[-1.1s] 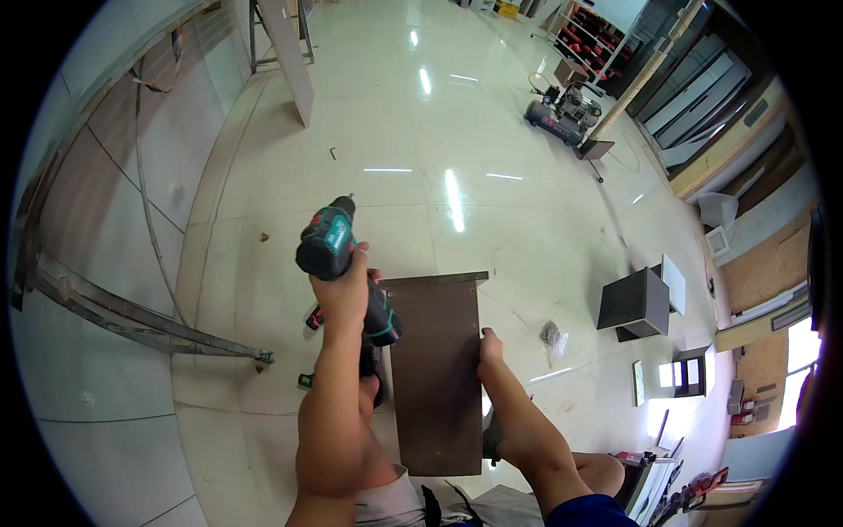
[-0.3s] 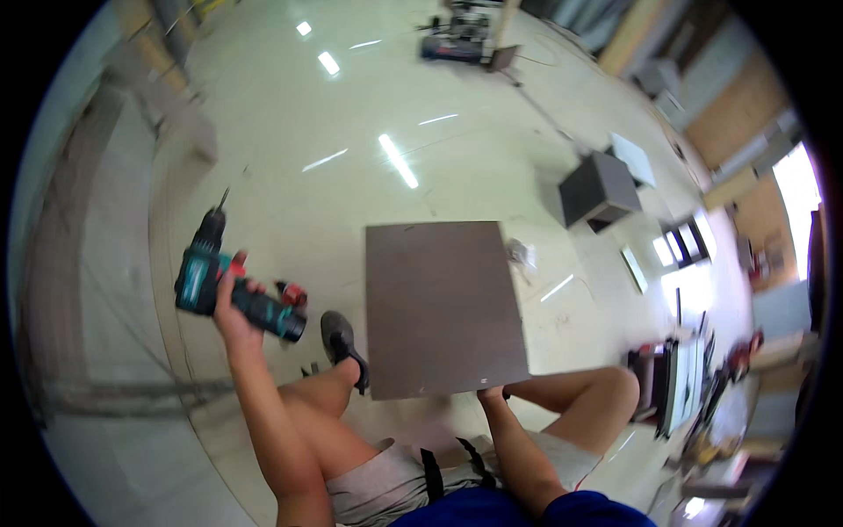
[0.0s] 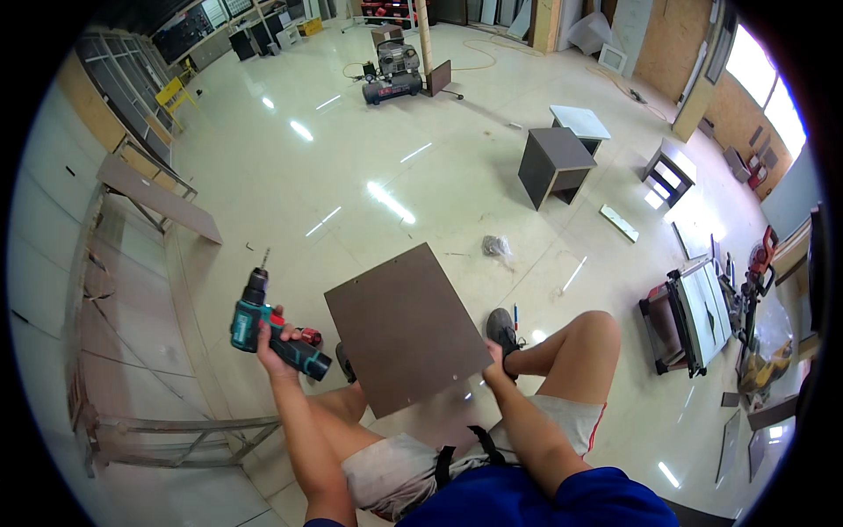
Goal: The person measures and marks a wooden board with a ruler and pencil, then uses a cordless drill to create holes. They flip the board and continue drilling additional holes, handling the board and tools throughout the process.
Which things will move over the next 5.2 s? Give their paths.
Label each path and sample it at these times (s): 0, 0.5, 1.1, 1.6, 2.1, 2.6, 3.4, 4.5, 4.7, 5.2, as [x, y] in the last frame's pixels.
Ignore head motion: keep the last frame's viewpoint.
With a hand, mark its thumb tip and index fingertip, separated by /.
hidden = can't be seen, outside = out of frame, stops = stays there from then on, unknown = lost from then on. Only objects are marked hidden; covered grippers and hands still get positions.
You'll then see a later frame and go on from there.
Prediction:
teal and black cordless drill: [263, 332] [263, 327] [256, 320] [211, 243] [269, 240] [244, 259] [244, 275] [244, 244] [264, 228] [321, 243]
left hand: [264, 323]/[272, 306] [258, 324]/[267, 309] [260, 312]/[274, 315] [210, 238]/[232, 244] [277, 233]/[283, 238] [254, 255]/[261, 253] [250, 273]/[267, 268] [266, 251]/[276, 232] [284, 244]/[294, 240] [330, 242]/[339, 247]
right hand: [477, 344]/[472, 344] [370, 339]/[358, 301] [396, 354]/[391, 340] [444, 219]/[434, 216] [467, 211]/[456, 209] [423, 235]/[424, 230] [481, 238]/[478, 226] [491, 246]/[483, 241] [494, 232]/[488, 227] [349, 230]/[347, 230]

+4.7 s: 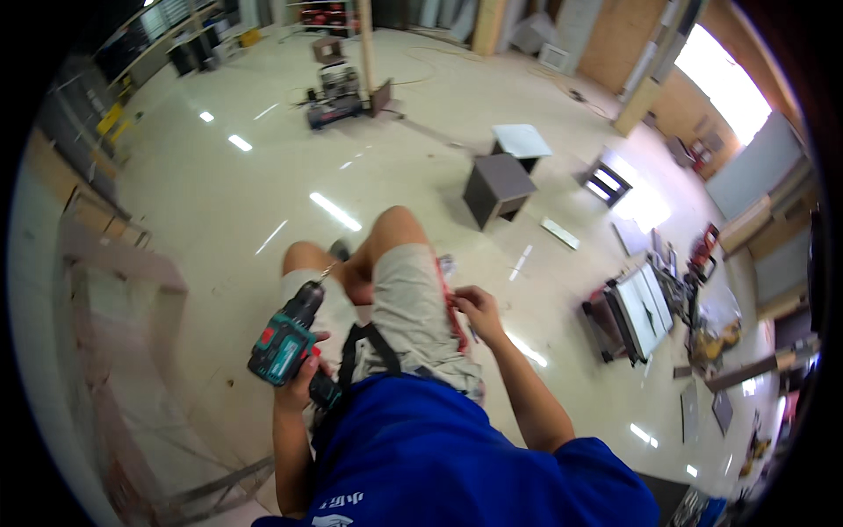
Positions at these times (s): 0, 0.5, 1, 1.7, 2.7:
teal and black cordless drill: [290, 345] [314, 316] [322, 303] [302, 262] [506, 175]
left hand: [313, 358]/[316, 350] [322, 316]/[328, 316] [344, 288]/[351, 296] [329, 265]/[337, 273] [490, 176]/[510, 168]
right hand: [460, 299]/[454, 295] [333, 298]/[330, 296] [348, 312]/[346, 301] [410, 275]/[409, 271] [417, 208]/[419, 202]

